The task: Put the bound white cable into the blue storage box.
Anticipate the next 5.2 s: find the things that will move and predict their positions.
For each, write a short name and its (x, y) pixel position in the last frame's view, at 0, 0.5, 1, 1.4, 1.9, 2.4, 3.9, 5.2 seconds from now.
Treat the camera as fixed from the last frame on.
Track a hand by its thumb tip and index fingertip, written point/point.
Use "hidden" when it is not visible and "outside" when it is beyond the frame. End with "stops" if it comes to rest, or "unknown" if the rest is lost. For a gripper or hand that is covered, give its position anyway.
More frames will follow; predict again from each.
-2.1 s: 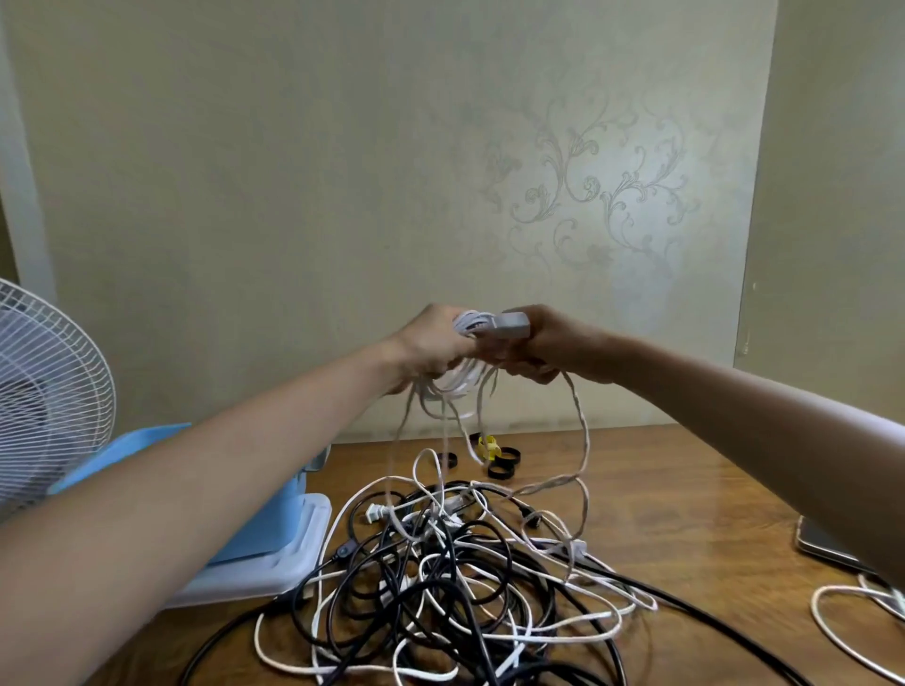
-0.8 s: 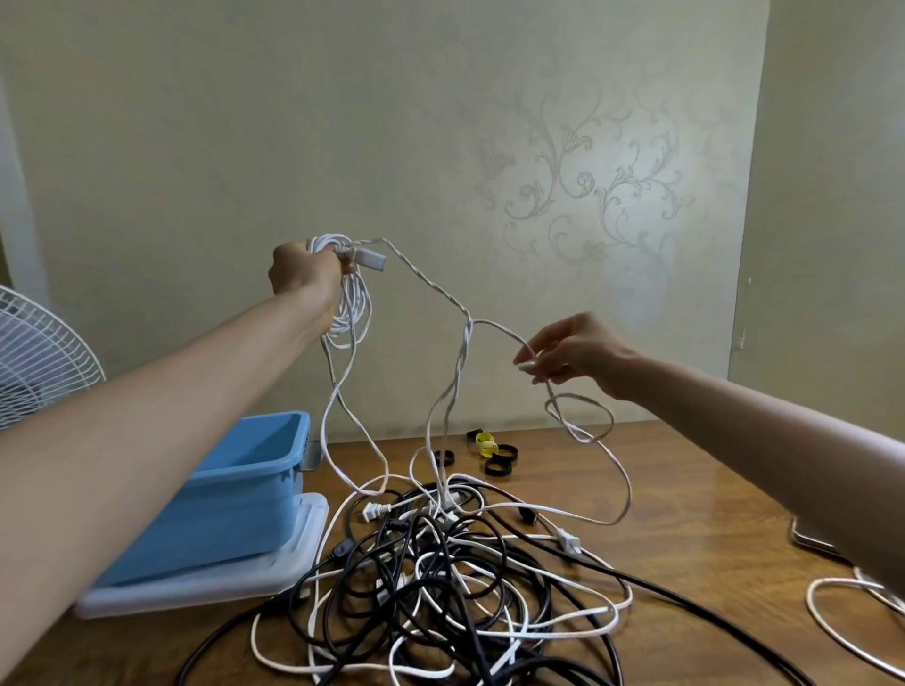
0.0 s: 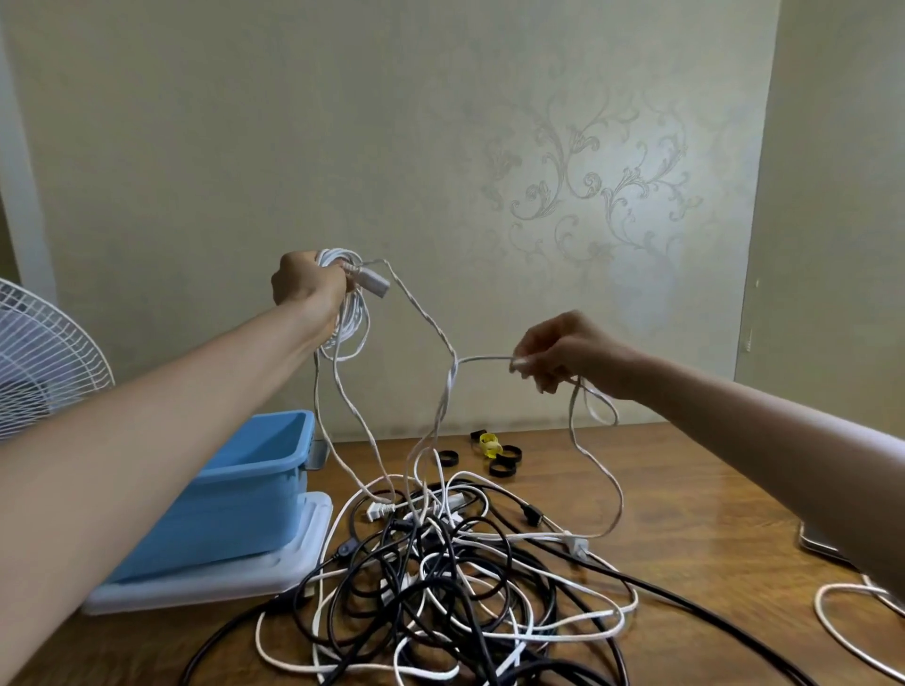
white extension cable: (348, 306) (341, 329) (342, 336) (339, 345) (292, 365) (258, 375) (312, 356) (380, 349)
left hand: (340, 279)/(348, 267) (344, 309)/(340, 295) (342, 316)/(347, 304) (342, 324)/(346, 312) (297, 345)/(289, 333) (263, 353)/(248, 348) (328, 334)/(333, 331) (401, 311)/(398, 315)
right hand: (519, 365)/(518, 366) (523, 417)/(517, 421) (543, 349)/(540, 348) (518, 423)/(520, 425) (571, 394)/(560, 403) (629, 460)/(615, 444) (524, 351)/(516, 365) (537, 351)/(527, 340)

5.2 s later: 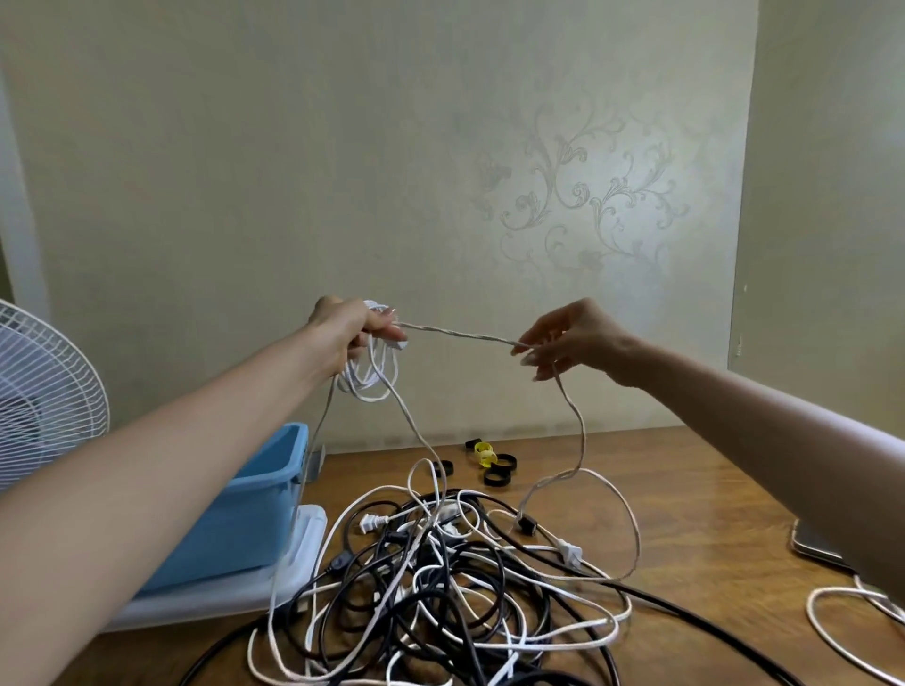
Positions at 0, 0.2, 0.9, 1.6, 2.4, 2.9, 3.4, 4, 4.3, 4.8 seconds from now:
white extension cable: (371, 361) (361, 343) (312, 322) (440, 334) (256, 350) (108, 330) (415, 292) (406, 313) (346, 309) (296, 303)
left hand: (391, 323)/(388, 327) (375, 304)/(370, 309) (318, 288)/(316, 286) (485, 341)/(467, 327) (261, 332)/(253, 332) (110, 324)/(105, 296) (440, 300)/(431, 280) (429, 316)/(420, 304) (372, 305)/(361, 296) (316, 293)/(306, 284)
right hand: (526, 360)/(516, 350) (532, 363)/(527, 344) (522, 347)/(513, 340) (474, 322)/(473, 316) (564, 376)/(540, 364) (716, 413)/(714, 414) (428, 331)/(446, 314) (471, 338)/(460, 328) (502, 362)/(494, 360) (508, 366)/(497, 361)

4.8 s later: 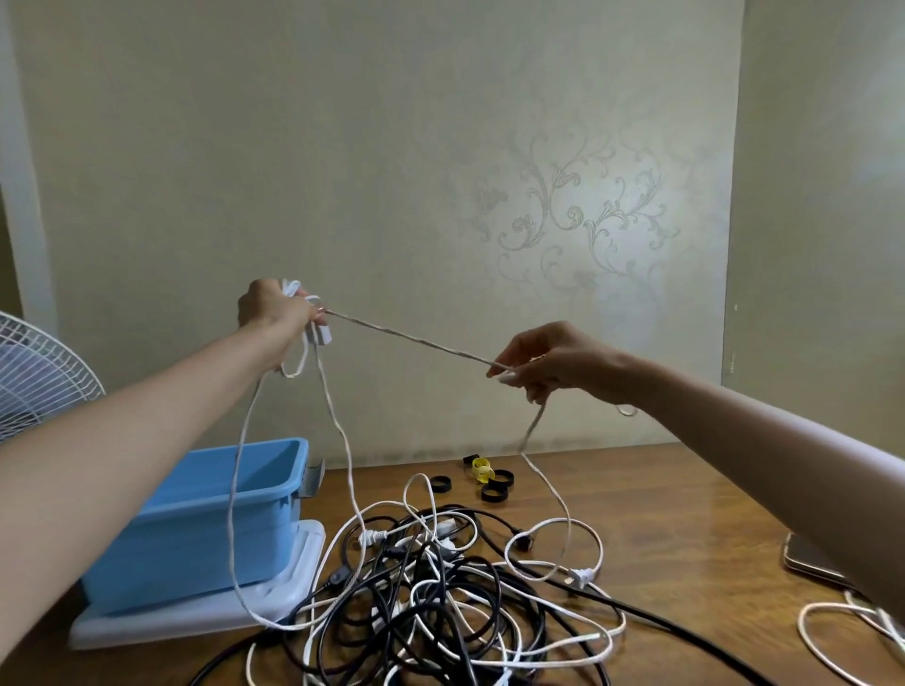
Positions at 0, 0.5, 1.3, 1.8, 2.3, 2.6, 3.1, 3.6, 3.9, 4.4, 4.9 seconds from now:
white extension cable: (301, 322) (373, 308) (446, 403) (441, 403) (443, 465) (426, 460) (402, 436) (364, 430) (373, 440) (443, 450) (400, 431)
left hand: (320, 313)/(310, 304) (403, 311)/(384, 302) (491, 398)/(472, 400) (465, 389)/(455, 380) (458, 452)/(457, 456) (439, 439)/(436, 442) (423, 427)/(408, 428) (385, 423)/(359, 430) (399, 420)/(387, 425) (485, 456)/(463, 455) (414, 404)/(415, 402)
right hand: (503, 384)/(493, 378) (482, 393)/(463, 395) (449, 407)/(464, 379) (479, 388)/(510, 365) (449, 457)/(449, 471) (486, 444)/(482, 458) (510, 421)/(498, 423) (581, 406)/(567, 420) (548, 392)/(534, 401) (472, 438)/(478, 430) (508, 431)/(499, 430)

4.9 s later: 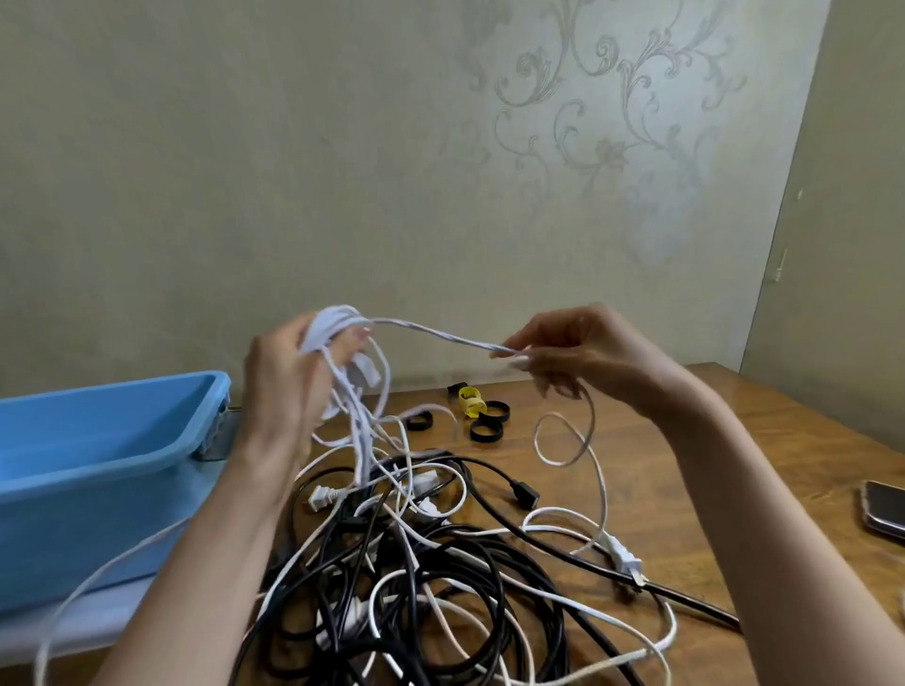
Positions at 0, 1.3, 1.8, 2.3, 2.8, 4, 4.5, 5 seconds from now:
white extension cable: (346, 365) (201, 359) (217, 362) (240, 370) (284, 386) (391, 334) (391, 359) (350, 370)
left hand: (369, 323)/(368, 319) (163, 292)/(171, 318) (195, 288)/(197, 317) (220, 298)/(222, 332) (318, 336)/(313, 344) (396, 306)/(420, 301) (399, 325)/(421, 339) (383, 333)/(383, 362)
right hand: (515, 362)/(502, 360) (575, 320)/(575, 304) (583, 329)/(582, 325) (609, 288)/(605, 254) (601, 298)/(596, 293) (419, 370)/(420, 296) (476, 294)/(474, 312) (507, 278)/(483, 319)

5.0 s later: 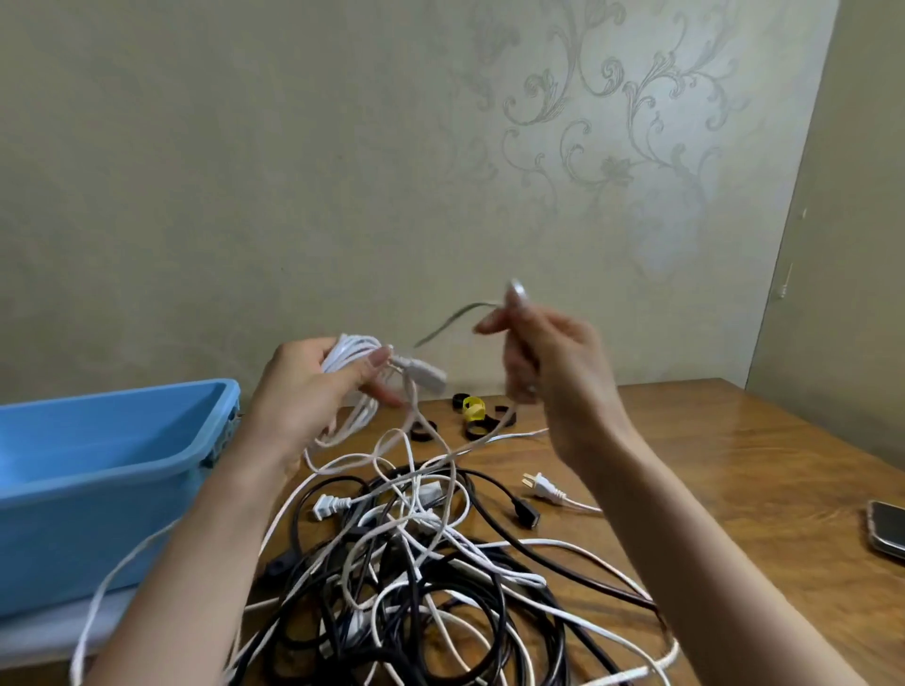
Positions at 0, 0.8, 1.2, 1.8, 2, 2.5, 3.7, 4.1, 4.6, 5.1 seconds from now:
white extension cable: (356, 382) (330, 255) (273, 357) (284, 439) (219, 373) (275, 454) (216, 381) (309, 451) (222, 375) (304, 395)
left hand: (389, 346)/(389, 374) (223, 206)/(215, 277) (189, 255)/(147, 333) (302, 349)/(295, 392) (178, 302)/(165, 342) (287, 333)/(248, 407) (163, 279)/(225, 311) (351, 329)/(357, 388) (158, 307)/(148, 324) (284, 281)/(351, 330)
right hand: (511, 295)/(487, 334) (321, 486)/(321, 493) (516, 332)/(507, 327) (257, 471)/(222, 473) (257, 612)/(316, 611) (421, 370)/(406, 343) (491, 438)/(522, 481) (378, 384)/(343, 423) (411, 552)/(386, 531) (275, 417)/(349, 244)

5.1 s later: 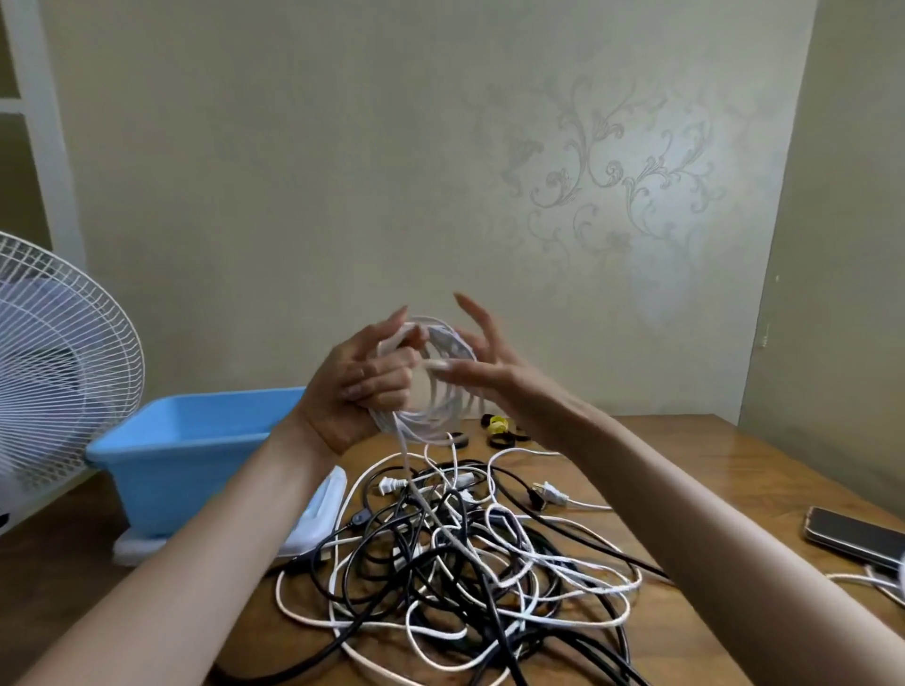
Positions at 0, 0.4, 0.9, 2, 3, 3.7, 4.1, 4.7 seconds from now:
white extension cable: (427, 378) (428, 382) (416, 388) (437, 393) (348, 291) (418, 367) (437, 380) (437, 407)
left hand: (421, 323)/(457, 346) (416, 331)/(426, 375) (393, 342)/(388, 363) (463, 324)/(465, 357) (312, 249)/(319, 279) (422, 336)/(407, 373) (457, 347)/(455, 382) (451, 379)/(445, 396)
right hand: (425, 381)/(443, 303) (447, 364)/(432, 358) (441, 352)/(460, 381) (444, 346)/(436, 344) (478, 452)/(475, 447) (529, 391)/(513, 374) (476, 383)/(487, 369) (470, 440)/(444, 352)

